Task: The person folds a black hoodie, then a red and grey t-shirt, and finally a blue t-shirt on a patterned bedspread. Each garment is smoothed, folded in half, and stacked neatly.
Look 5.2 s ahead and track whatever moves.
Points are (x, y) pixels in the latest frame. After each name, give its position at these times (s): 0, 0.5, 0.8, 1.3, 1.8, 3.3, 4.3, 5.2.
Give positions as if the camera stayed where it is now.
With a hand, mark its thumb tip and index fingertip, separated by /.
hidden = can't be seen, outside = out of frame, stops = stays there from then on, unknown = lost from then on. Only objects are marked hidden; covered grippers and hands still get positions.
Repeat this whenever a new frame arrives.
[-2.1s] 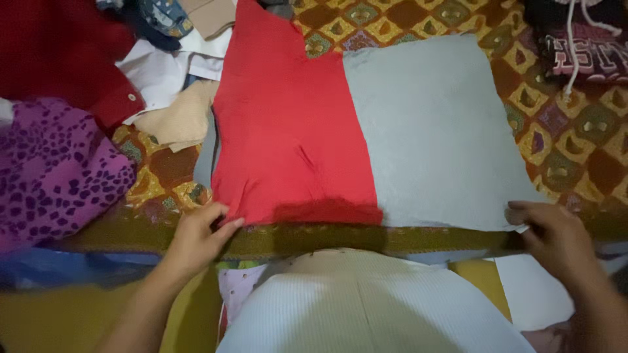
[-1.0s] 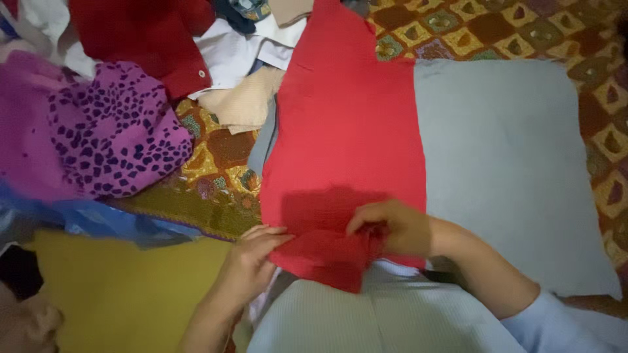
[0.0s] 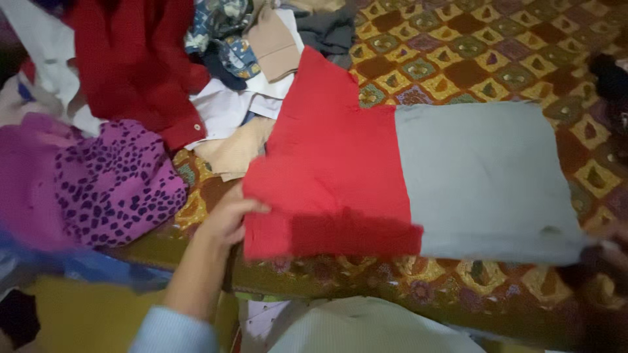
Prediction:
red and grey polo shirt: (397, 178) (401, 171) (396, 169) (402, 181) (399, 198) (401, 183) stops
left hand: (267, 202)/(275, 174) (261, 231)/(258, 232) (251, 233)/(250, 231) (243, 233)/(242, 236) (244, 254)/(234, 250) (280, 212)/(285, 184) (271, 206)/(263, 198) (263, 210)/(262, 196)
right hand: (566, 241)/(562, 243) (553, 239)/(552, 236) (570, 238)/(567, 238) (614, 233)/(615, 234) (600, 268)/(611, 275) (340, 183)/(340, 173) (358, 223)/(347, 195) (345, 205)/(347, 199)

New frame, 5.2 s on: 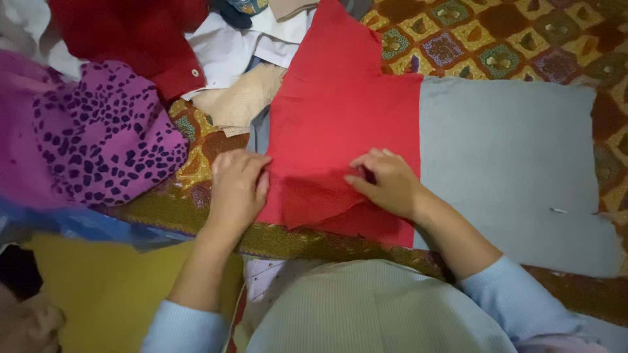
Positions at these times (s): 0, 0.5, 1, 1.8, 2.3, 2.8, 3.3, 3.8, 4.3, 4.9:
red and grey polo shirt: (417, 159) (417, 158) (411, 157) (413, 156) (415, 156) (415, 149) (409, 163) (406, 160) (418, 176) (412, 192)
left hand: (266, 175)/(265, 160) (266, 173)/(274, 153) (274, 159)/(273, 151) (275, 177)/(266, 162) (276, 113)/(267, 100) (278, 101)/(265, 100) (277, 100)/(267, 107) (274, 111)/(269, 113) (269, 108)/(272, 104) (373, 161)/(373, 133)
right hand: (355, 177)/(357, 170) (343, 168)/(356, 173) (343, 166)/(356, 173) (343, 166)/(352, 160) (294, 215)/(280, 176) (284, 217)/(270, 178) (303, 89)/(300, 71) (343, 39)/(355, 20) (334, 198)/(323, 180) (500, 165)/(501, 146)

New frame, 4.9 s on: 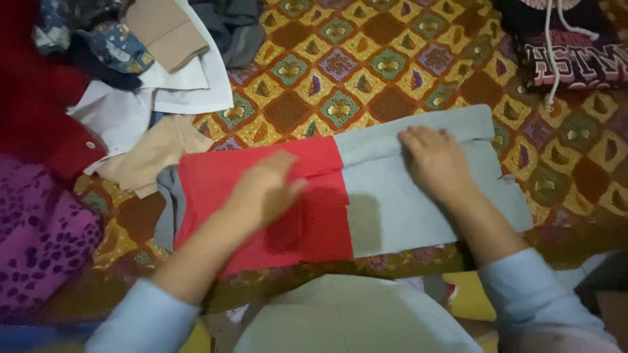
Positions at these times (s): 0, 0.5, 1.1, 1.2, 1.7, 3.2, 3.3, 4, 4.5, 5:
red and grey polo shirt: (343, 198) (342, 200) (345, 201) (344, 201) (378, 159) (377, 154) (374, 158) (368, 156) (356, 157) (355, 154)
left hand: (298, 182)/(290, 157) (297, 189)/(308, 168) (222, 169)/(203, 163) (217, 163)/(202, 158) (242, 129)/(235, 115) (359, 168)/(357, 129) (361, 168)/(354, 133) (454, 132)/(451, 111) (445, 136)/(431, 115) (452, 123)/(451, 89)
right hand: (408, 150)/(403, 134) (481, 176)/(467, 144) (468, 129)/(484, 128) (487, 114)/(505, 116) (460, 95)/(470, 72) (445, 115)/(479, 94) (493, 111)/(526, 103) (489, 115)/(508, 102) (487, 113)/(485, 93) (443, 120)/(447, 92)

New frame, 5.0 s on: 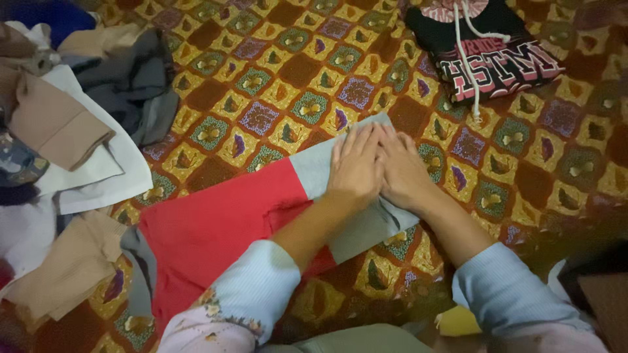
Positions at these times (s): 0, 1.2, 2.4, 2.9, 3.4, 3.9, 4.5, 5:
red and grey polo shirt: (292, 211) (300, 225) (322, 230) (332, 218) (330, 215) (266, 197) (258, 207) (271, 207)
left hand: (380, 161)/(371, 129) (169, 224)/(156, 213) (282, 195)/(303, 180) (311, 166)/(313, 150) (306, 172)/(308, 165) (221, 218)/(194, 204) (223, 243)/(193, 207) (223, 190)/(224, 181)
right hand: (371, 161)/(368, 132) (218, 340)/(190, 300) (377, 232)/(368, 211) (381, 234)/(382, 214) (369, 227)/(385, 203) (309, 166)/(315, 139) (309, 207)/(313, 180) (279, 162)/(265, 150)

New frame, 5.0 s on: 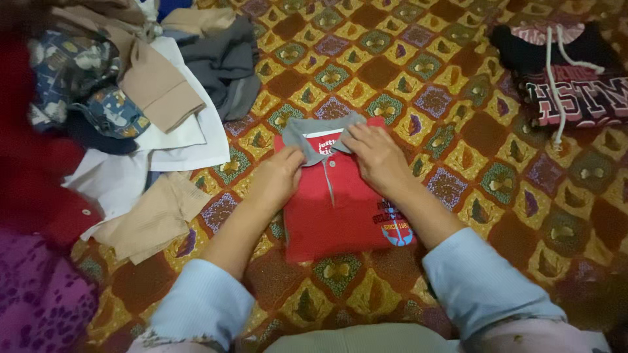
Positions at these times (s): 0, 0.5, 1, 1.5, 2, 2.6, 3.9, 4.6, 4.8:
red and grey polo shirt: (341, 191) (344, 192) (343, 191) (345, 194) (333, 192) (330, 184) (608, 50) (552, 65) (552, 65)
left hand: (300, 168)/(303, 160) (336, 157)/(333, 125) (345, 178)/(351, 155) (349, 187)/(337, 142) (284, 195)/(259, 175) (320, 217)/(287, 191) (560, 44)/(545, 23) (492, 141)/(495, 128) (401, 167)/(402, 154)
right hand: (355, 151)/(346, 136) (354, 143)/(339, 124) (365, 148)/(358, 126) (343, 149)/(360, 116) (377, 184)/(401, 160) (372, 198)/(395, 171) outside (521, 119)/(531, 96) (433, 176)/(436, 147)

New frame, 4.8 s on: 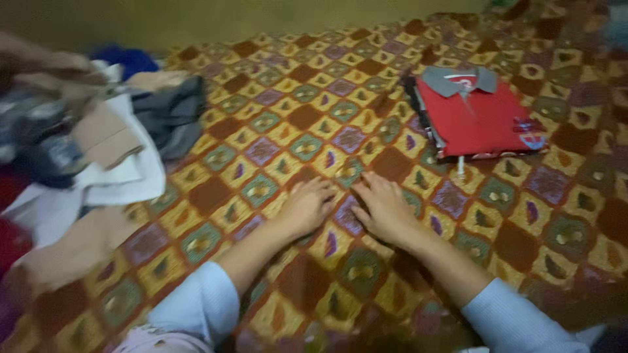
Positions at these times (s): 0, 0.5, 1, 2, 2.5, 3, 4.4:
blue t-shirt: hidden outside outside outside (247, 174) (219, 202) (176, 234)
left hand: (332, 201)/(334, 190) (188, 253)/(182, 228) (150, 275)/(144, 247) (143, 217)/(138, 199) (163, 211)/(157, 198) (150, 189)/(143, 185) (104, 189)/(101, 176)
right hand: (355, 207)/(357, 182) (269, 244)/(271, 217) (269, 251)/(268, 226) outside (329, 208)/(328, 202) (347, 245)/(344, 235) (351, 223)/(354, 205)

